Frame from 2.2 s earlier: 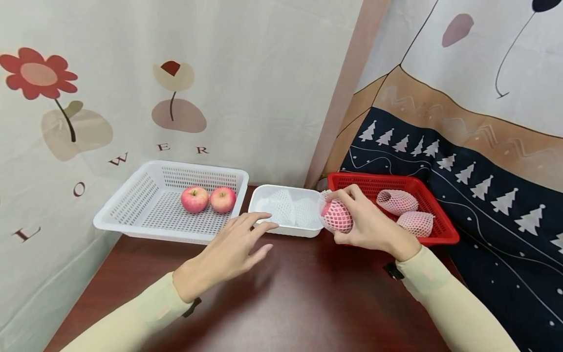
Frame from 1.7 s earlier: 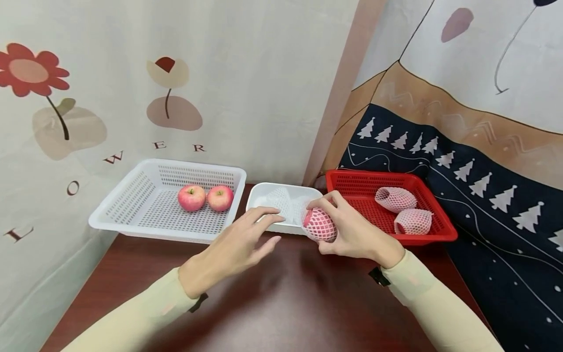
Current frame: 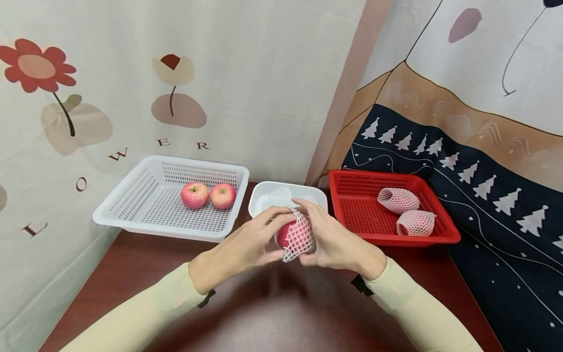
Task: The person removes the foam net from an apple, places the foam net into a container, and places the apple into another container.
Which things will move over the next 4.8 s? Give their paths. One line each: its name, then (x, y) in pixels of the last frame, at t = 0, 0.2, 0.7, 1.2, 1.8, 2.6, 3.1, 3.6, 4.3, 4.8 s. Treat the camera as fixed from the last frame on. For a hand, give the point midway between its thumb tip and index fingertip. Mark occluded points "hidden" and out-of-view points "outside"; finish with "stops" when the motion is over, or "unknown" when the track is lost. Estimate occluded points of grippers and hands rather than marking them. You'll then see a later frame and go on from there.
red apple: (293, 235) (291, 234) (285, 232) (277, 230) (272, 228) (269, 224) (266, 220) (260, 220) (254, 218) (249, 216)
white foam net: (298, 236) (296, 235) (292, 233) (290, 229) (285, 228) (290, 224) (297, 225) (304, 215) (304, 196) (302, 188)
left hand: (285, 235) (283, 234) (277, 233) (269, 231) (268, 229) (266, 224) (260, 220) (254, 219) (248, 219) (242, 218)
right hand: (287, 229) (285, 227) (282, 231) (282, 229) (291, 232) (299, 227) (306, 226) (314, 215) (313, 193) (307, 183)

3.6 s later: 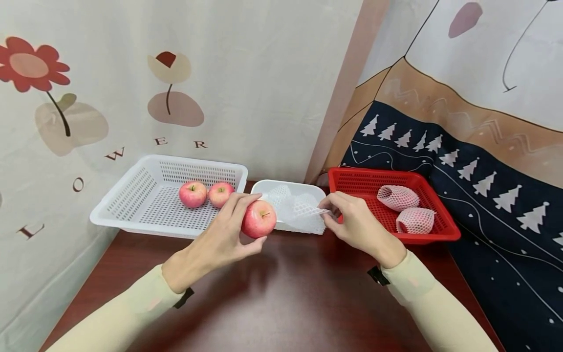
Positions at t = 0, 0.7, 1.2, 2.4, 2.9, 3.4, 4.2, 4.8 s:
red apple: (259, 219) (253, 218) (248, 216) (246, 216) (245, 218) (246, 217) (241, 208) (229, 194)
white foam net: (304, 214) (303, 195) (301, 187) (298, 196) stops
left hand: (253, 218) (247, 219) (241, 217) (239, 217) (240, 218) (240, 217) (234, 207) (223, 194)
right hand: (313, 214) (313, 192) (306, 181) (301, 194) (303, 193) (302, 195) (306, 199) (312, 203)

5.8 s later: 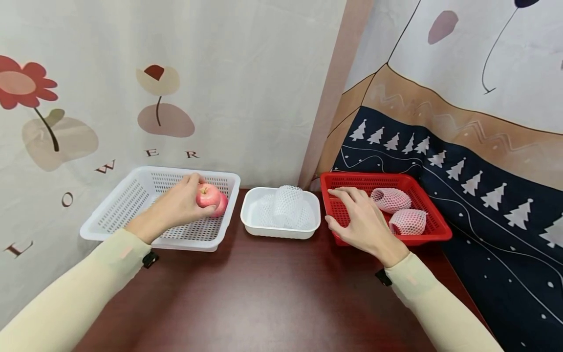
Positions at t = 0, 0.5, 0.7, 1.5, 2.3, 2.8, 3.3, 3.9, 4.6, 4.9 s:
red apple: (208, 197) (192, 191) (185, 189) (162, 190) hidden hidden (153, 207) stops
red apple: (411, 222) (411, 222) (411, 222) (411, 222) (411, 222) (411, 222) (411, 222) (411, 222) (400, 220) (399, 222)
white foam net: (408, 222) (408, 222) (408, 222) (408, 222) (408, 222) (408, 222) (408, 222) (408, 222) (392, 221) (392, 224)
left hand: (201, 196) (183, 190) (176, 188) (151, 188) unknown
right hand: (322, 205) (333, 202) (337, 202) (343, 200) (350, 198) (355, 197) (364, 196) (382, 201) (394, 220) (396, 222)

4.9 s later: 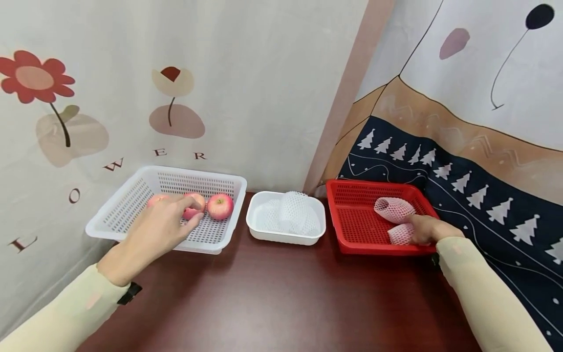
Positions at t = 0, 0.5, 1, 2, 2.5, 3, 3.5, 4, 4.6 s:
red apple: (408, 233) (406, 232) (398, 229) (370, 213) (352, 220) (332, 229) (317, 241) (310, 245) (301, 250)
white foam net: (402, 234) (400, 233) (391, 229) (366, 214) (349, 222) (328, 231) (313, 244) (305, 248) (301, 252)
left hand: (189, 215) (199, 222) (209, 228) (233, 240) (253, 250) (276, 254) (281, 249) (279, 248) (278, 258)
right hand: (400, 232) (401, 235) (391, 230) (358, 214) (337, 220) (314, 231) (299, 242) (292, 247) (286, 240)

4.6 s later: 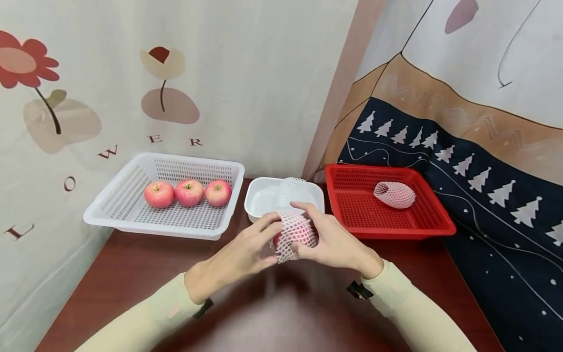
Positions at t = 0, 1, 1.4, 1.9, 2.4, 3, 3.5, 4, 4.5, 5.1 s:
red apple: (295, 235) (272, 235) (261, 225) (255, 221) (251, 223) (244, 222) (228, 208) (216, 192) (213, 198) (212, 211)
white foam net: (293, 237) (281, 232) (285, 225) (300, 220) (302, 195) (267, 181) (263, 192) stops
left hand: (276, 244) (265, 237) (261, 226) (253, 222) (250, 222) (242, 219) (227, 206) (214, 192) (206, 198) (202, 212)
right hand: (284, 226) (290, 234) (300, 228) (318, 215) (316, 197) (270, 189) (260, 204) (270, 198) (311, 189) (363, 181)

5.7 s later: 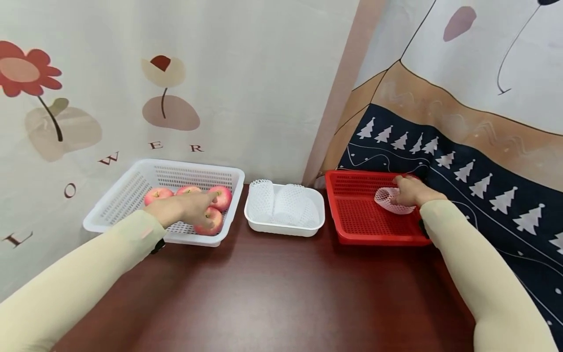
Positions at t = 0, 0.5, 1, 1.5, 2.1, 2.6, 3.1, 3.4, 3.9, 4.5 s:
red apple: (399, 200) (398, 204) (394, 207) (392, 202) (361, 191) (317, 229) (297, 241) (291, 240) (276, 243) (256, 230)
white foam net: (393, 200) (391, 204) (386, 208) (384, 202) (348, 191) (308, 229) (292, 242) (286, 244) (281, 248) (304, 196)
left hand: (206, 212) (203, 210) (208, 204) (228, 215) (250, 222) (278, 235) (280, 245) (276, 247) (265, 246) (249, 233)
right hand: (387, 193) (394, 203) (385, 208) (382, 202) (348, 193) (304, 229) (285, 243) (279, 238) (291, 241) (316, 191)

